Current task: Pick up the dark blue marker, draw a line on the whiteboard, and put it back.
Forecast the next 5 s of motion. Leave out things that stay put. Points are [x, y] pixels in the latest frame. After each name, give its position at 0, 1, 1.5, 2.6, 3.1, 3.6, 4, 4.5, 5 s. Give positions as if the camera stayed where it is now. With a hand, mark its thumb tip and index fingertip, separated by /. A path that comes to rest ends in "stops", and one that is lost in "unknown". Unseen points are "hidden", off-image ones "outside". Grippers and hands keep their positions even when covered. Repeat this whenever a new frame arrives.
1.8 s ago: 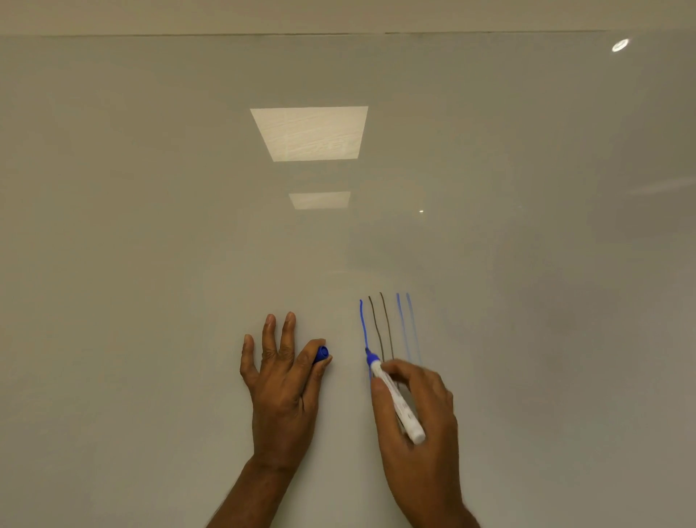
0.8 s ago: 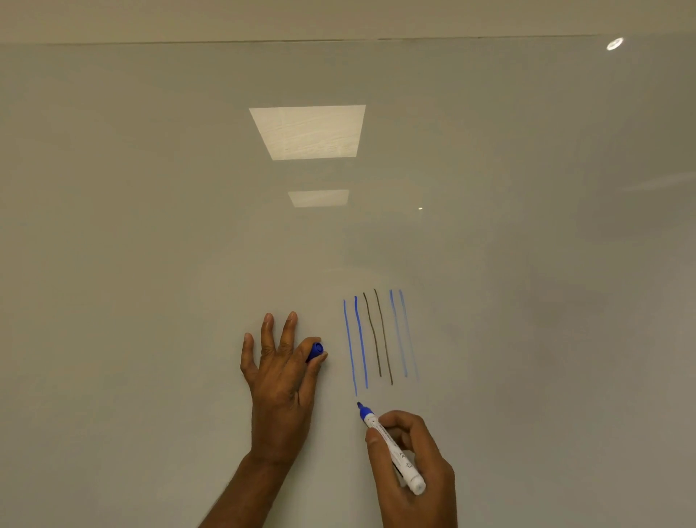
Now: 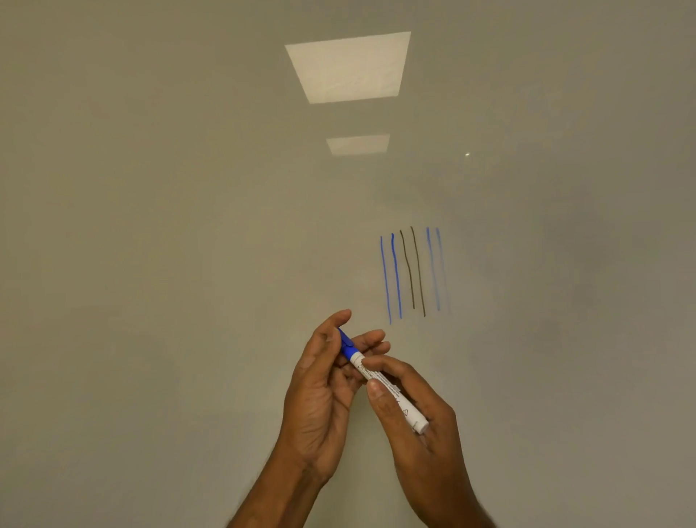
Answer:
dark blue whiteboard marker: [384, 384] [358, 430] outside outside outside outside outside stops
left hand: [327, 334]/[349, 316] [312, 406]/[326, 385] outside outside outside outside outside outside outside
right hand: [373, 384]/[366, 359] [353, 434]/[352, 426] outside outside outside outside outside outside outside

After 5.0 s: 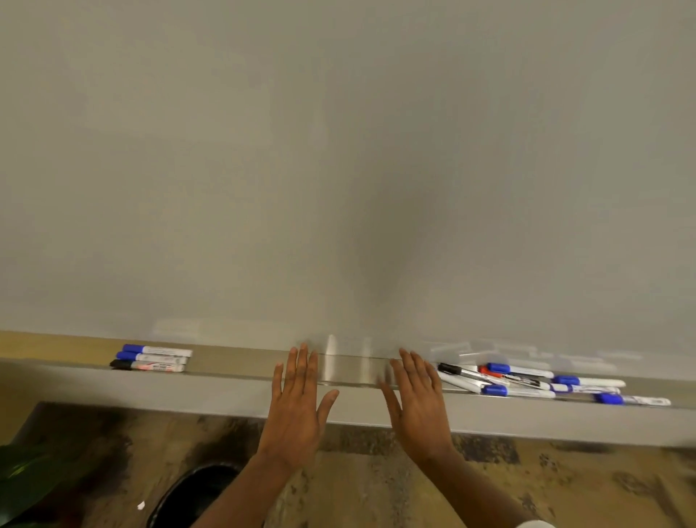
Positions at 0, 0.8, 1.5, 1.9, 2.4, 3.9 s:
blue whiteboard marker: [452, 379] [438, 382] [400, 332] [411, 309] [440, 254] outside
left hand: [333, 390]/[312, 353] [395, 395]/[376, 357] [399, 310]/[405, 297] [407, 239]/[428, 248] [440, 77]/[471, 114] unknown
right hand: [384, 384]/[392, 357] [425, 402]/[428, 374] [414, 325]/[413, 304] [456, 263]/[409, 304] [497, 149]/[449, 250] unknown

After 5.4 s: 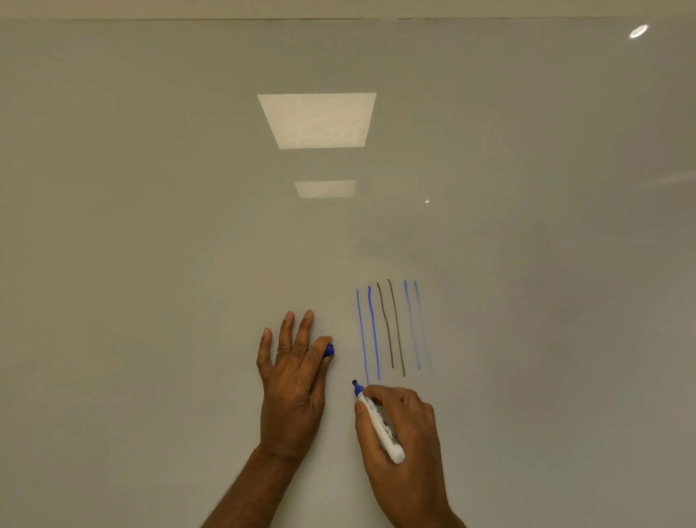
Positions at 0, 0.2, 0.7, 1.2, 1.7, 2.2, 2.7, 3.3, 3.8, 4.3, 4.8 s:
blue whiteboard marker: [378, 422] [389, 430] [369, 469] [348, 486] [300, 523] outside outside outside hidden hidden hidden
left hand: [327, 355]/[326, 331] [327, 362]/[326, 337] [288, 392]/[307, 375] [289, 430]/[310, 411] [253, 466]/[279, 442] outside/[261, 518] outside unknown
right hand: [370, 414]/[377, 372] [358, 418]/[370, 418] [363, 459]/[344, 427] [348, 472]/[326, 444] [303, 522]/[301, 505] outside outside outside unknown

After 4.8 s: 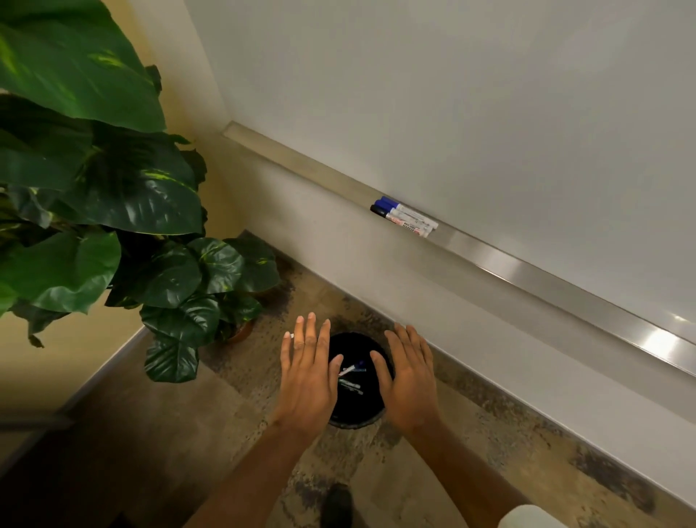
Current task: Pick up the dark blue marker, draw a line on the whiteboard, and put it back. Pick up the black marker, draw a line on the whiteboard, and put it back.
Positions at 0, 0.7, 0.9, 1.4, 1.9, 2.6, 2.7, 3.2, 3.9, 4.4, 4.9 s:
left hand: [336, 354]/[323, 324] [562, 368]/[536, 304] [669, 390]/[641, 316] outside outside outside outside outside outside unknown
right hand: [378, 352]/[389, 333] [617, 390]/[637, 341] outside outside outside outside outside outside outside unknown

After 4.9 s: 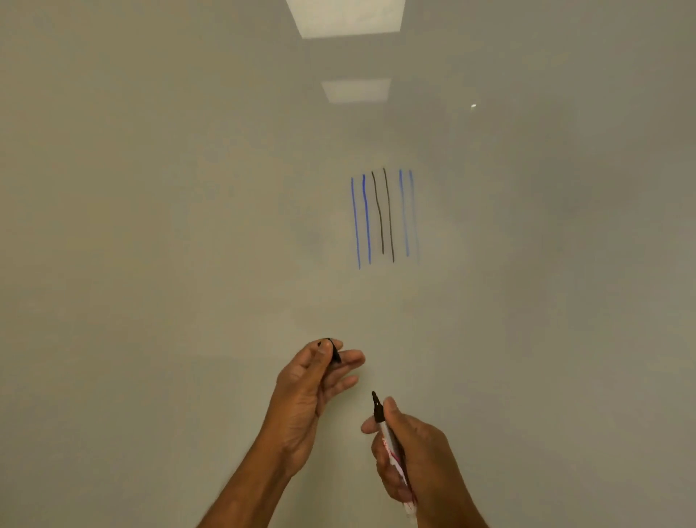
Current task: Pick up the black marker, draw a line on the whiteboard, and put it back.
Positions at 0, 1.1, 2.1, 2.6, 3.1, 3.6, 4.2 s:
black whiteboard marker: [393, 453] [373, 245] [363, 292] [346, 221] [356, 285] [367, 316] [355, 350]
left hand: [327, 346]/[344, 349] [321, 243]/[321, 226] [324, 242]/[319, 220] [321, 239]/[318, 217] [323, 242]/[318, 220] [322, 242]/[316, 219] [284, 275]/[305, 275]
right hand: [383, 404]/[360, 435] [347, 222]/[357, 219] [343, 283]/[342, 269] [326, 204]/[335, 188] [337, 267]/[342, 255] [341, 297]/[351, 280] [332, 343]/[330, 322]

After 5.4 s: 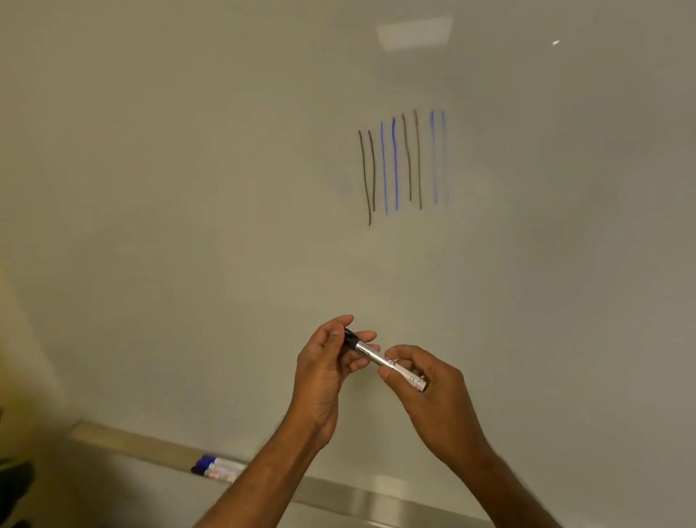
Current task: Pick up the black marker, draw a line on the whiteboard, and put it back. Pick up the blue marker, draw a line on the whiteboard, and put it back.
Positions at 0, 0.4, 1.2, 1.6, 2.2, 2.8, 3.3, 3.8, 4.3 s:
black whiteboard marker: [384, 360] [347, 434] [282, 480] [274, 488] [267, 495] [265, 489] stops
left hand: [337, 327]/[355, 320] [301, 418]/[316, 409] [240, 507]/[232, 470] [248, 521]/[238, 485] [251, 521]/[242, 483] [260, 501]/[254, 476] [307, 504]/[294, 476] [409, 526]/[387, 484] outside/[462, 506]
right hand: [385, 367]/[385, 364] [351, 441]/[351, 443] [286, 478]/[285, 474] [279, 487]/[277, 479] [271, 520]/[270, 494] [273, 485]/[279, 475] [308, 496]/[324, 468] outside/[440, 499] outside

